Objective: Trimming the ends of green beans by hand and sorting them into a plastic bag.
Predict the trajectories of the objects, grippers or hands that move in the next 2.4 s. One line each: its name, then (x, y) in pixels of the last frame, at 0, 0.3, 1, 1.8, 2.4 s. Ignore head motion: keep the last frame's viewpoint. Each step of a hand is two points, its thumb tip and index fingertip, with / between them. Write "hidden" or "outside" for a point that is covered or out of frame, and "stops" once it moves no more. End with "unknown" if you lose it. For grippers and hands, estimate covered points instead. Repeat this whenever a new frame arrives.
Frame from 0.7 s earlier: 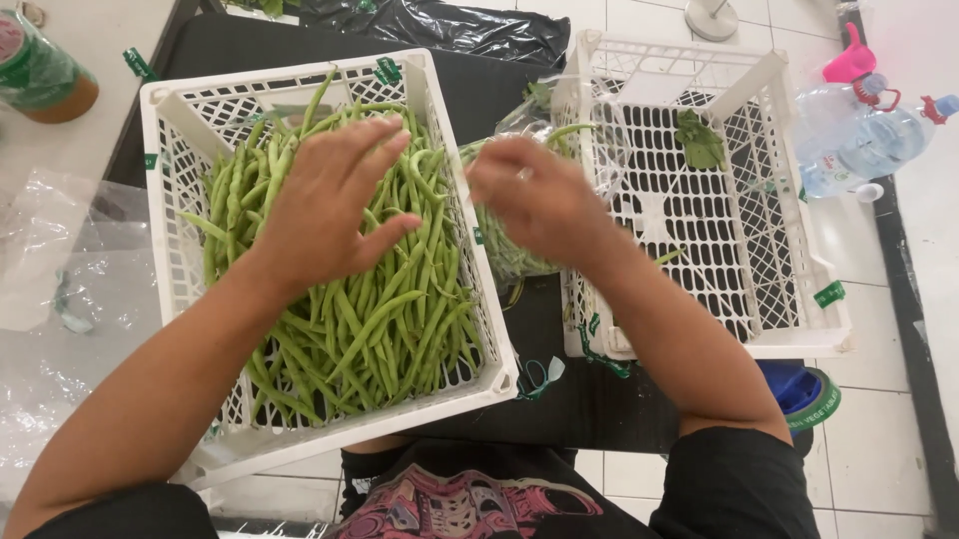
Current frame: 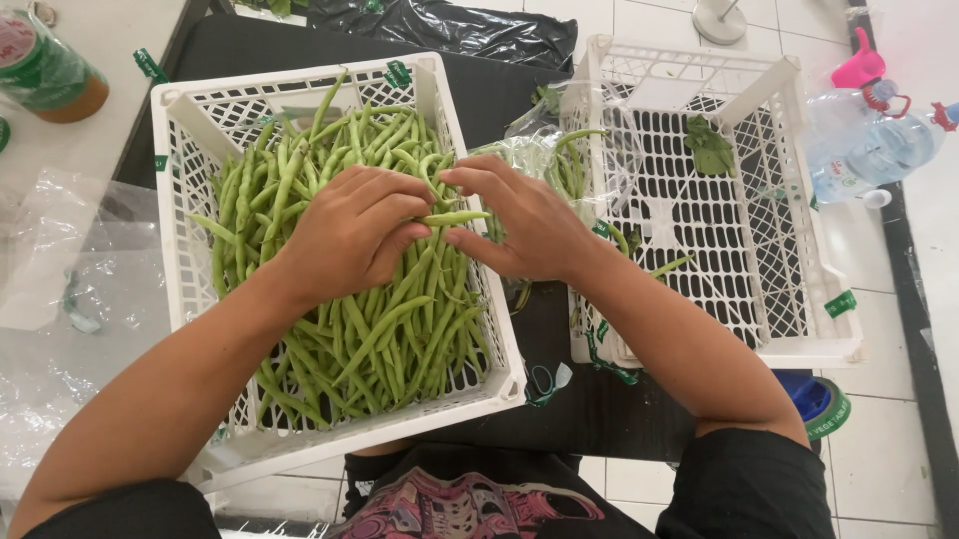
green bean: (432, 220) (436, 226) (458, 212) (458, 230) (435, 185)
left hand: (430, 228)/(429, 213) (433, 234)/(428, 217) (429, 242)/(412, 243) (446, 260)/(447, 216) (379, 167)/(364, 164)
right hand: (448, 239)/(443, 181) (437, 245)/(428, 191) (464, 218)/(469, 221) (467, 240)/(464, 229) (470, 213)/(478, 222)

